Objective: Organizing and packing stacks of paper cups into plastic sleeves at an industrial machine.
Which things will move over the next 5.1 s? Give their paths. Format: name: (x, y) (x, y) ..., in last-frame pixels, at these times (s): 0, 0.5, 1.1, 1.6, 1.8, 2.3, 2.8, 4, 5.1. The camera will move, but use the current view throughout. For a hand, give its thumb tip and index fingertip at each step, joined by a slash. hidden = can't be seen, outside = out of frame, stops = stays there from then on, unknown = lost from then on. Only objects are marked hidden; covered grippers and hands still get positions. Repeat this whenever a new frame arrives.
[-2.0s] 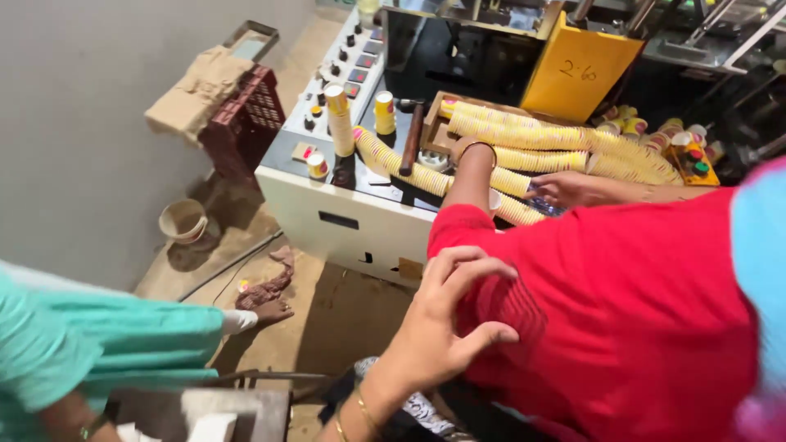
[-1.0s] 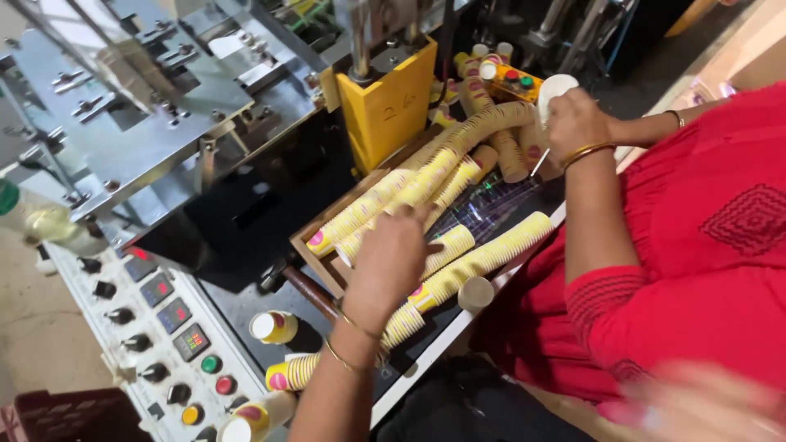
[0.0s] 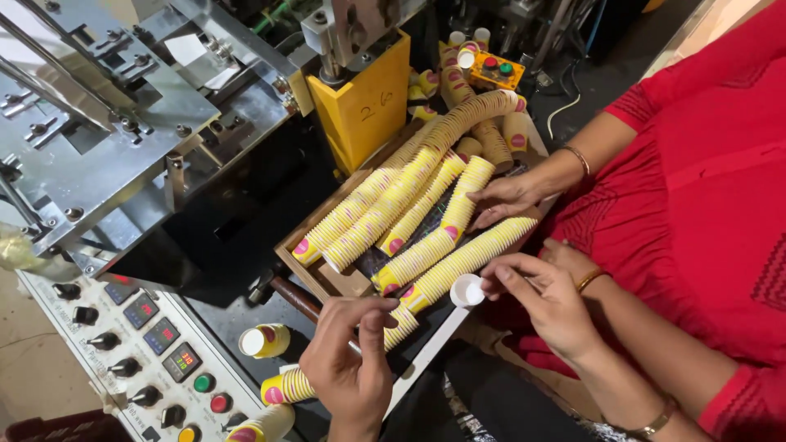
short stack of yellow paper cups: (467, 291) (467, 291) (467, 291) (470, 286) (493, 262) (473, 271) (502, 268) (509, 190) (462, 197)
left hand: (382, 302)/(388, 298) (366, 316)/(368, 311) (438, 388)/(438, 328) (428, 311)/(415, 277) (426, 310)/(411, 275) (475, 295)/(441, 256) (418, 323)/(374, 286) (538, 192)/(466, 169) (437, 234)/(419, 205)
right hand: (501, 273)/(485, 275) (480, 298)/(465, 293) (510, 335)/(498, 309) (463, 300)/(474, 263) (492, 273)/(505, 239) (499, 273)/(480, 240) (532, 276)/(495, 240) (546, 157)/(512, 155) (523, 156)/(529, 131)

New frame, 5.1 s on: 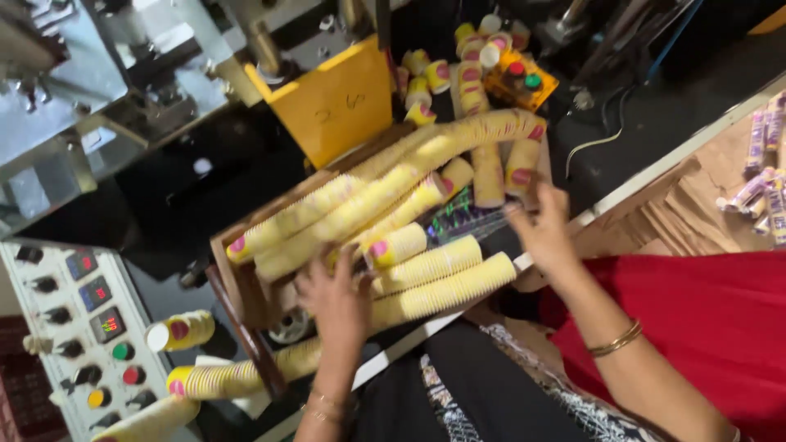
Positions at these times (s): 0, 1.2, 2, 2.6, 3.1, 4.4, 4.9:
very long stack of yellow paper cups: (399, 180) (422, 180) (419, 247) (323, 283) outside outside outside
left hand: (372, 277)/(355, 242) (284, 270)/(279, 236) (159, 360)/(83, 335) outside outside outside outside
right hand: (501, 207)/(519, 178) (529, 113)/(539, 95) (699, 127)/(680, 109) (468, 121)/(446, 125) (234, 300)/(230, 281) outside outside

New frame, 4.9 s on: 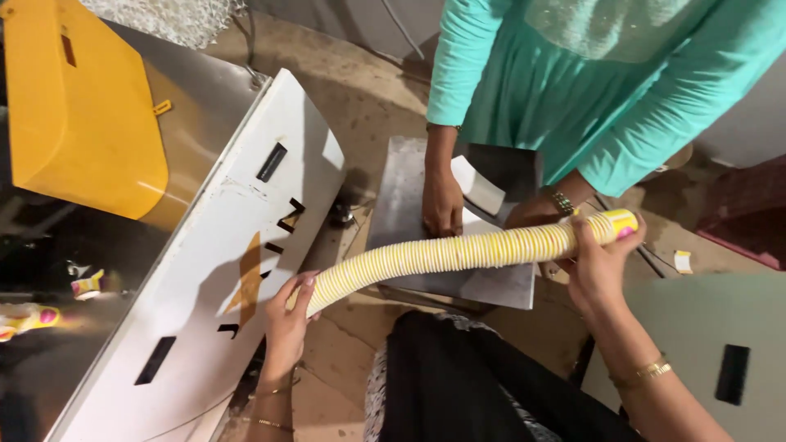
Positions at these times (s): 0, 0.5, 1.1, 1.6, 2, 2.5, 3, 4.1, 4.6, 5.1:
very long stack of yellow paper cups: (467, 252) (476, 260) (468, 256) (463, 256) (463, 254) (458, 257) (461, 252) (451, 234) (471, 239) (471, 239)
medium section of nested yellow cups: hidden hidden hidden hidden (338, 242) (339, 240) (331, 231) (325, 223) (327, 223) (350, 245)
left hand: (312, 281)/(322, 277) (368, 236)/(357, 234) (358, 233)/(332, 217) (391, 232)/(325, 227) (353, 223)/(285, 221) (335, 222)/(287, 233) (335, 214)/(283, 227) (333, 205)/(282, 220) (334, 205)/(284, 220) (320, 228)/(297, 222)
right hand: (581, 223)/(633, 212) (578, 259)/(629, 263) (561, 248)/(613, 259) (546, 254)/(614, 263) (541, 254)/(608, 260) (528, 260)/(595, 269) (535, 266)/(590, 268) (452, 221)/(474, 190) (376, 216)/(390, 182) (408, 250)/(410, 218)

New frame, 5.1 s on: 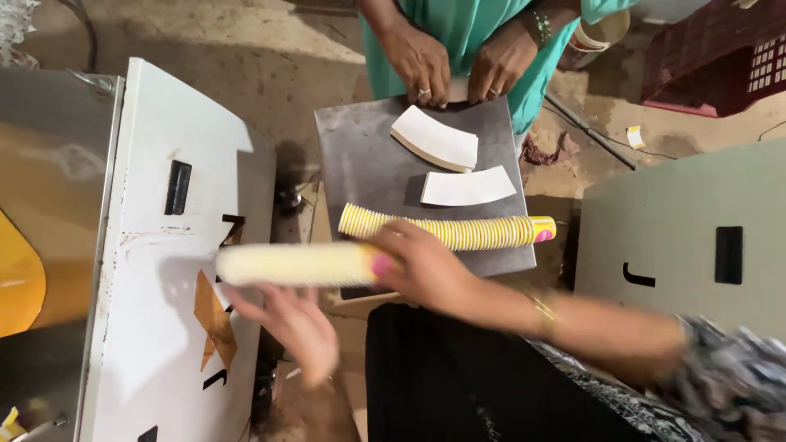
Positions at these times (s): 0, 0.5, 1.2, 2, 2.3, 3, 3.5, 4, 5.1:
very long stack of yellow paper cups: (447, 232) (447, 232) (425, 224) (413, 208) (413, 208) hidden hidden hidden hidden
medium section of nested yellow cups: (307, 264) (418, 251) (418, 251) (418, 251) (418, 251) hidden hidden hidden hidden
left hand: (262, 284)/(231, 279) (389, 281)/(342, 272) (411, 277)/(352, 256) (652, 324)/(680, 299) outside outside outside outside outside
right hand: (378, 277)/(367, 237) (483, 274)/(526, 237) (518, 229)/(549, 204) outside outside outside outside outside outside

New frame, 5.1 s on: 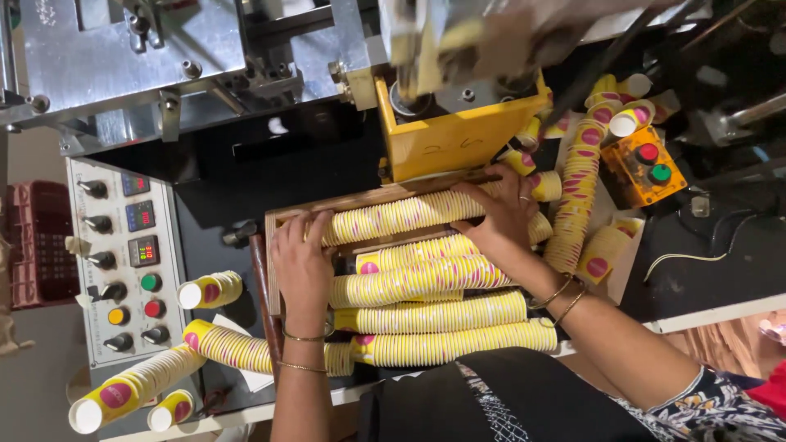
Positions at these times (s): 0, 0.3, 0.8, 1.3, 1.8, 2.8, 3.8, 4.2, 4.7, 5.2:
long stack of yellow paper cups: (399, 215) (395, 216) (354, 220) (368, 218) (383, 215) (381, 218) (371, 230) stops
short section of nested yellow cups: hidden hidden (494, 190) (524, 197) (640, 263) (606, 314) (580, 345) stops
long stack of yellow paper cups: (454, 345) (454, 345) (454, 345) (454, 345) (454, 345) (454, 345) (464, 338) (454, 339) (451, 292) (419, 242)
left hand: (332, 249)/(328, 211) (378, 241)/(370, 203) (441, 221)/(427, 201) (436, 226)/(421, 195) (434, 263)/(432, 236) (453, 218)/(471, 193) (360, 380)/(365, 344) (367, 371)/(367, 342) (342, 331)/(352, 299) (426, 355)/(435, 331)
right hand: (455, 227)/(457, 190) (453, 228)/(453, 190) (472, 215)/(472, 183) (497, 225)/(499, 186) (597, 272)/(617, 237) (630, 310)/(678, 282) (574, 358)/(575, 343) (543, 354)/(542, 349) (570, 300)/(563, 295) (565, 307)/(568, 301)

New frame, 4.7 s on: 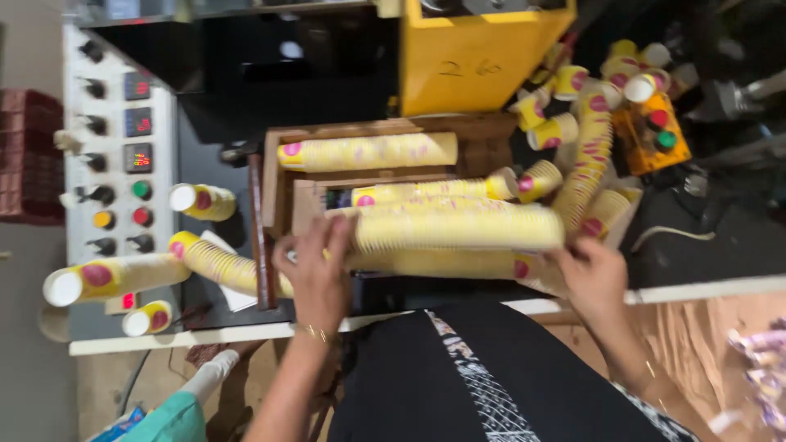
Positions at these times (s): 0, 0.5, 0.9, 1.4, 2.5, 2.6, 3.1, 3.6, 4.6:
long stack of yellow paper cups: (445, 228) (420, 172) stops
clear plastic sleeve with purple print: hidden (513, 242) (511, 243) (542, 246) (471, 223) (516, 231) (171, 200) (418, 268) (470, 262)
left hand: (334, 247)/(348, 214) (412, 282)/(424, 260) (465, 278)/(480, 261) (544, 254)/(550, 236) (526, 224)/(552, 180) (552, 247)/(588, 202) (337, 291)/(293, 261) (407, 292)/(379, 206) (416, 236)/(412, 229)
right hand: (557, 250)/(552, 245) (552, 256)/(555, 251) (556, 270)/(552, 254) (559, 245)/(558, 237) (546, 267)/(565, 237) (492, 282)/(505, 213) (402, 266)/(403, 260) (451, 323)/(411, 204) (561, 262)/(567, 261)

